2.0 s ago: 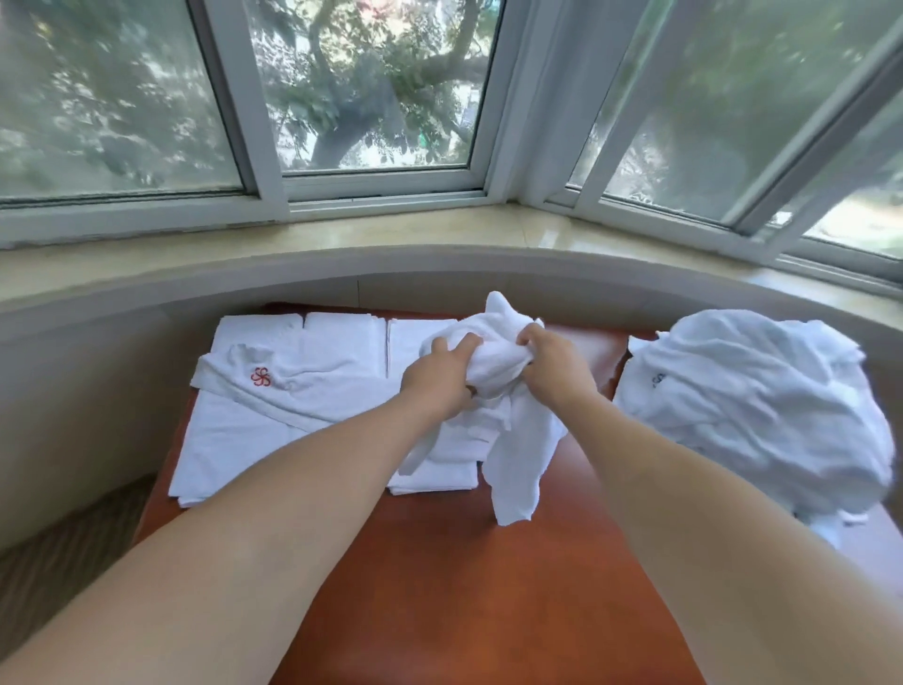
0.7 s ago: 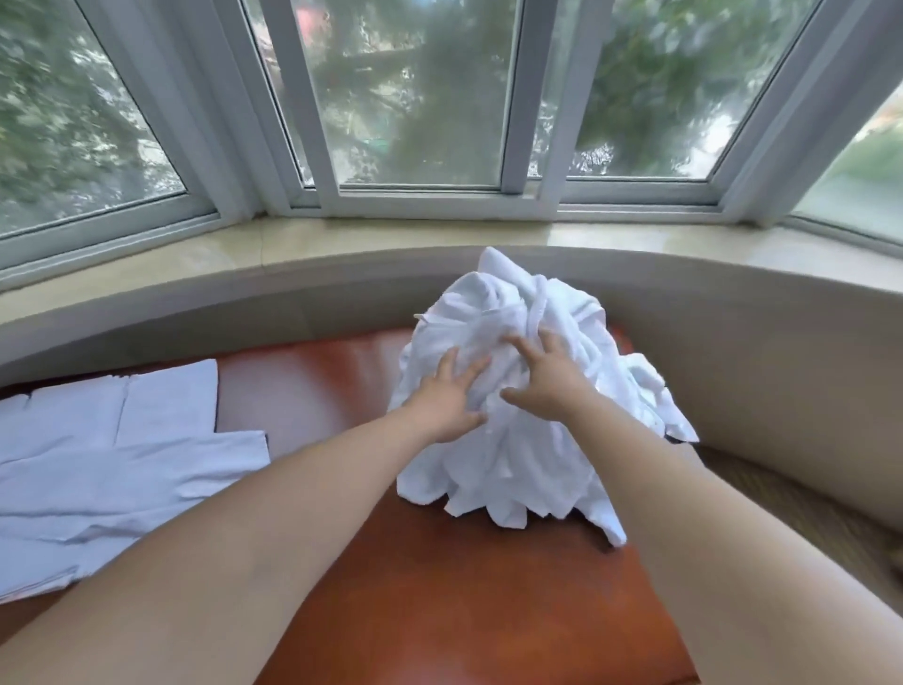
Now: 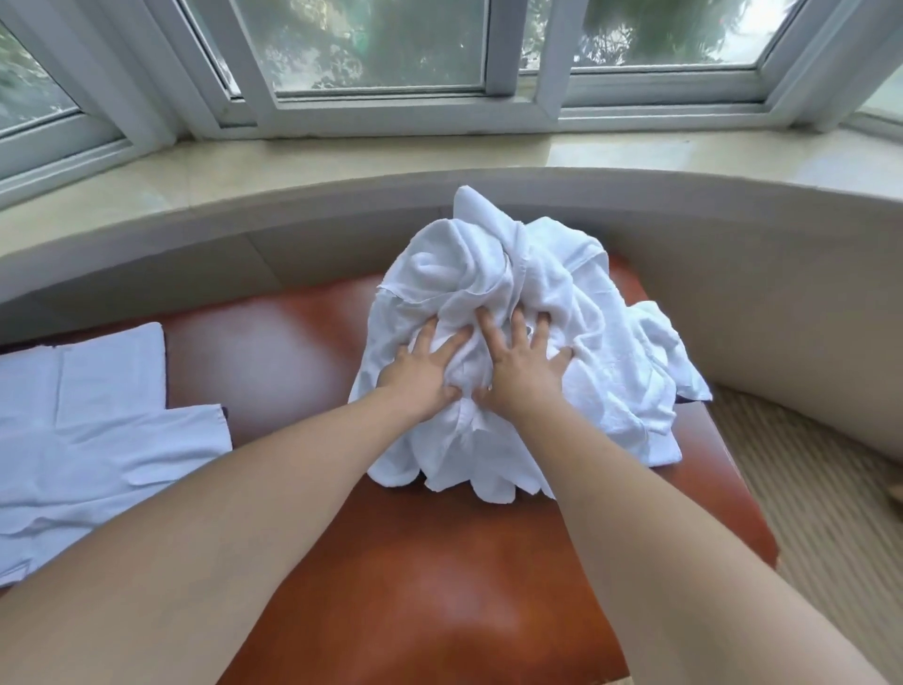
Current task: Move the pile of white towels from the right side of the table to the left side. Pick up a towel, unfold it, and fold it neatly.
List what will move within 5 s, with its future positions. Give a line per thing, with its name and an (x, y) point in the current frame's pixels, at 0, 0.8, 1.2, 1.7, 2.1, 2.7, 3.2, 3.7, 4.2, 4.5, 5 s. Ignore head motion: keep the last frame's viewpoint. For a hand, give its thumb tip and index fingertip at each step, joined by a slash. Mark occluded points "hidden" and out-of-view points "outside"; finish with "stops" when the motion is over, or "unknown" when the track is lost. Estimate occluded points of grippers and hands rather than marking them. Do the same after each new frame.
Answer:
bunch of crumpled white towels: (480, 311) (460, 316) stops
white towel with red flower logo: (78, 473) (78, 473) (78, 473) (78, 473) (103, 454) (85, 463) (62, 470) (63, 510) (140, 555) (170, 550) (171, 511)
left hand: (460, 385)/(473, 321) (359, 444)/(377, 381) (125, 489)/(140, 425) outside outside outside outside outside outside outside outside
right hand: (460, 385)/(487, 302) (389, 434)/(388, 363) (159, 487)/(157, 421) outside (8, 502)/(16, 469) (8, 476)/(11, 478) outside outside (76, 525)/(92, 537) (84, 529)/(78, 527) (166, 490)/(140, 473)

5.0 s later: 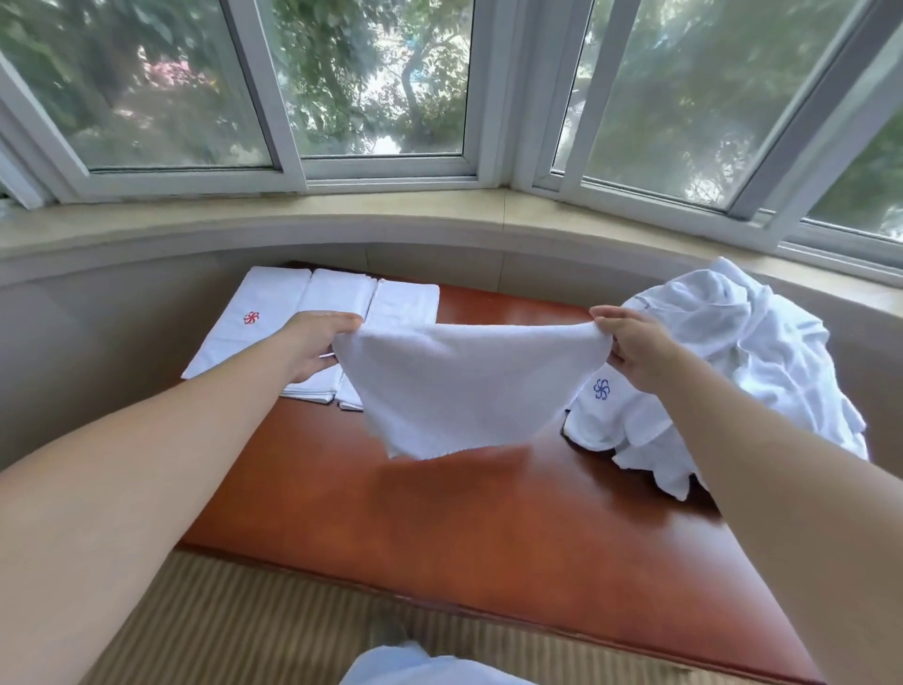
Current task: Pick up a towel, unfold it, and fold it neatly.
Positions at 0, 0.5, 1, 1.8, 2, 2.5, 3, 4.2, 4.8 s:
white towel with red flower logo: (470, 384) (501, 376) (526, 393) (519, 476) (499, 456) (478, 452) (478, 445) (479, 443) (483, 438)
left hand: (362, 327)/(363, 323) (379, 342)/(385, 322) (372, 350)/(380, 358) (394, 412)/(379, 387) (437, 464)/(418, 439) (430, 551)/(404, 537) (421, 527)/(416, 527) (388, 441)/(389, 435) (389, 449)/(388, 446)
right hand: (594, 327)/(589, 313) (604, 330)/(596, 326) (642, 307)/(648, 308) (611, 362)/(601, 346) (566, 449)/(556, 419) (579, 511)/(579, 496) (578, 484)/(580, 482) (558, 402)/(552, 402) (562, 401)/(561, 402)

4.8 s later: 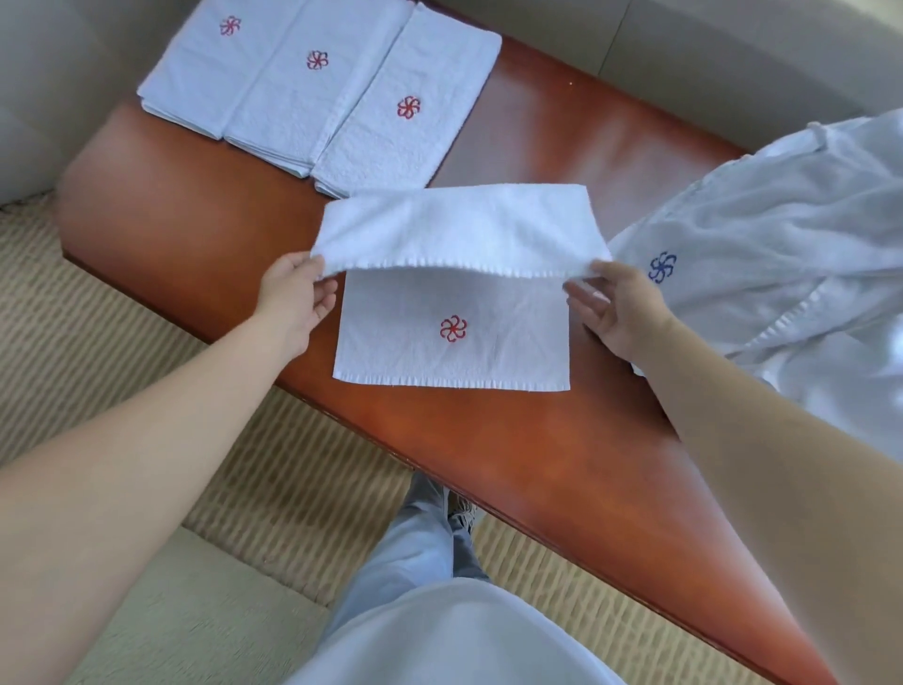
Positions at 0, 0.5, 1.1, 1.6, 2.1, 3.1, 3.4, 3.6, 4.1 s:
white towel with red flower logo: (457, 282) (457, 291) (453, 294) (454, 293) (455, 289) (506, 227) (501, 285) (492, 300) (465, 272)
left hand: (324, 260)/(324, 255) (352, 363)/(350, 368) (341, 368)/(337, 365) (348, 359)/(339, 367) (334, 345)/(325, 348) (229, 128)/(219, 134) (238, 182)/(233, 190) (230, 158)/(223, 144) (278, 270)/(287, 268)
right hand: (587, 267)/(585, 268) (547, 362)/(553, 369) (551, 386)/(566, 390) (553, 369)/(551, 389) (568, 368)/(570, 369) (831, 107)/(824, 137) (792, 184)/(808, 196) (778, 172)/(757, 190) (674, 285)/(656, 290)

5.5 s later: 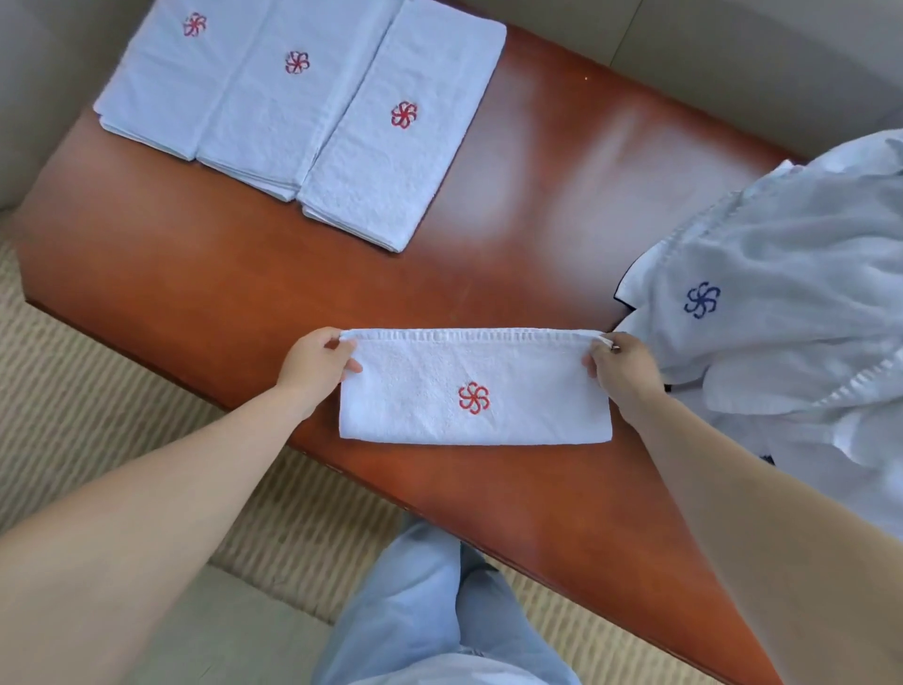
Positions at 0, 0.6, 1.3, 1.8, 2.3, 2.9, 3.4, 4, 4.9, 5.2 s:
white towel with red flower logo: (476, 387) (476, 385) (474, 382) (498, 393) (490, 389) (401, 372) (164, 338) outside outside outside
left hand: (346, 339)/(350, 336) (445, 392)/(450, 355) (447, 404)/(448, 359) (567, 364)/(579, 329) (571, 349)/(584, 338) (284, 370)/(273, 376) outside outside outside outside
right hand: (605, 348)/(587, 355) (499, 399)/(506, 359) (554, 417)/(557, 379) (591, 437)/(613, 437) (604, 430)/(605, 426) (472, 374)/(478, 357) (50, 279)/(48, 260) outside outside outside

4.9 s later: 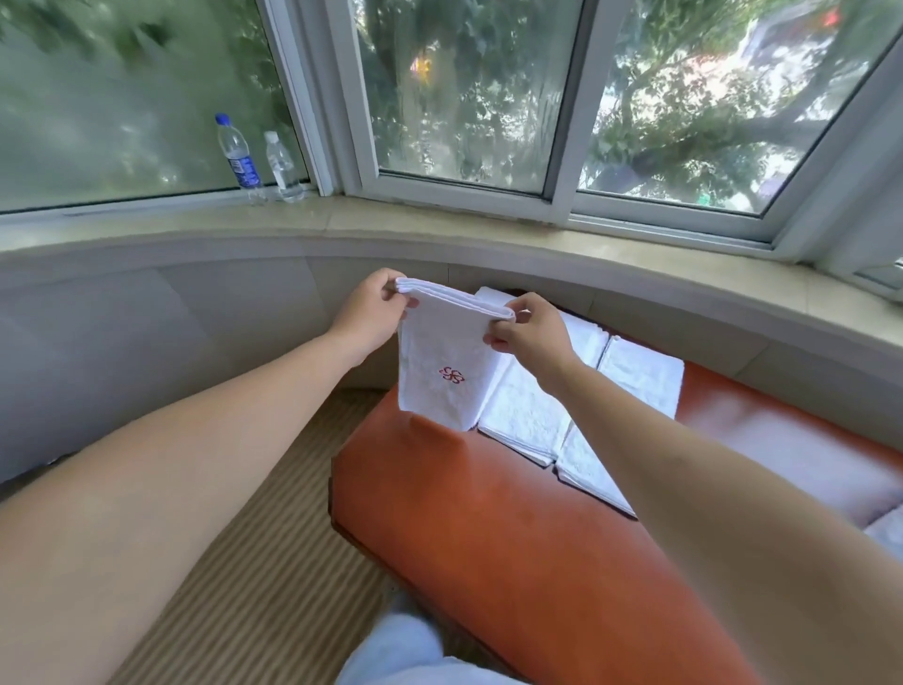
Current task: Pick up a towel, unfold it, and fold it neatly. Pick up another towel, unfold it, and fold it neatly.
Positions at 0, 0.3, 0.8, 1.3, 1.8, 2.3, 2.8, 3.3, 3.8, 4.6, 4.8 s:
white towel with red flower logo: (450, 359) (466, 338) (482, 332) (485, 350) (486, 341) (478, 344) (473, 353) stops
left hand: (401, 291)/(410, 286) (432, 262)/(439, 258) (468, 262)/(472, 260) (449, 353)/(443, 349) (446, 354)/(438, 360) (415, 385)/(415, 388) (414, 406)/(430, 399) (545, 500)/(561, 469) outside outside outside
right hand: (498, 331)/(505, 319) (508, 298)/(516, 288) (521, 286)/(525, 283) (497, 370)/(509, 371) (482, 378)/(488, 385) (482, 405)/(488, 385) (444, 423)/(460, 404) (562, 524)/(603, 497) outside outside outside

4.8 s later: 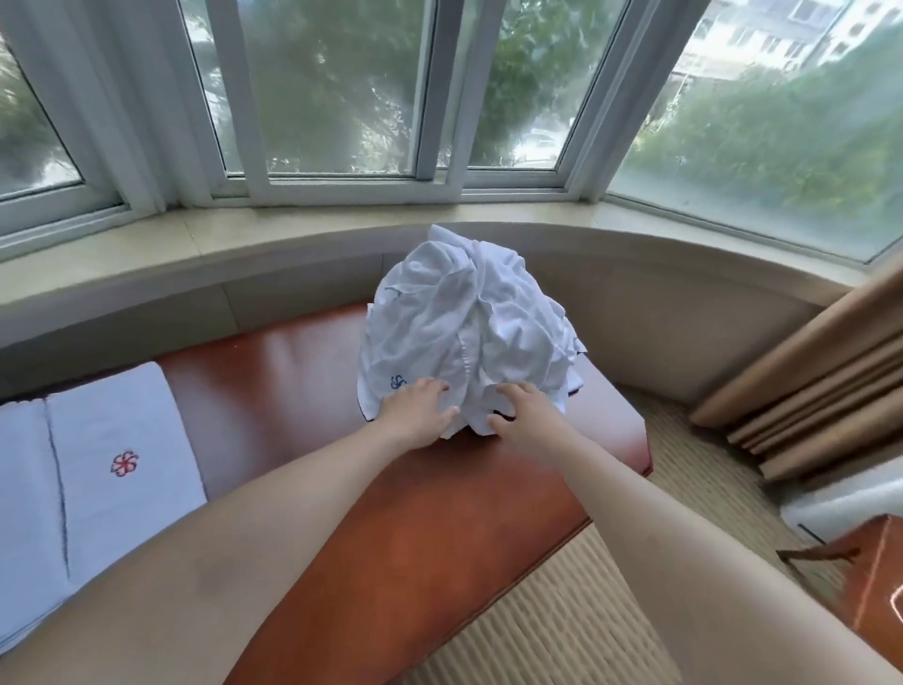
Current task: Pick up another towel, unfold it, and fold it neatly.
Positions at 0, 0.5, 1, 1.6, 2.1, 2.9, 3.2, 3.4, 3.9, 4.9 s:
white towel with red flower logo: hidden (493, 325) (516, 312) (573, 245) (576, 295) (438, 486) (441, 508) (449, 537) (439, 541) (455, 550)
left hand: (456, 407)/(444, 385) (474, 319)/(468, 326) (491, 302)/(498, 306) (536, 185)/(538, 183) (475, 234)/(481, 217) (325, 604)/(334, 592) (346, 602)/(358, 585) (382, 637)/(379, 628) (382, 590)/(375, 617) (369, 604)/(366, 613)
right hand: (491, 417)/(498, 386) (511, 317)/(509, 304) (539, 303)/(536, 303) (614, 178)/(611, 176) (658, 178)/(660, 188) (473, 363)/(471, 364) (416, 372)/(414, 374) (439, 433)/(441, 441) (450, 481)/(436, 481) (448, 477)/(452, 470)

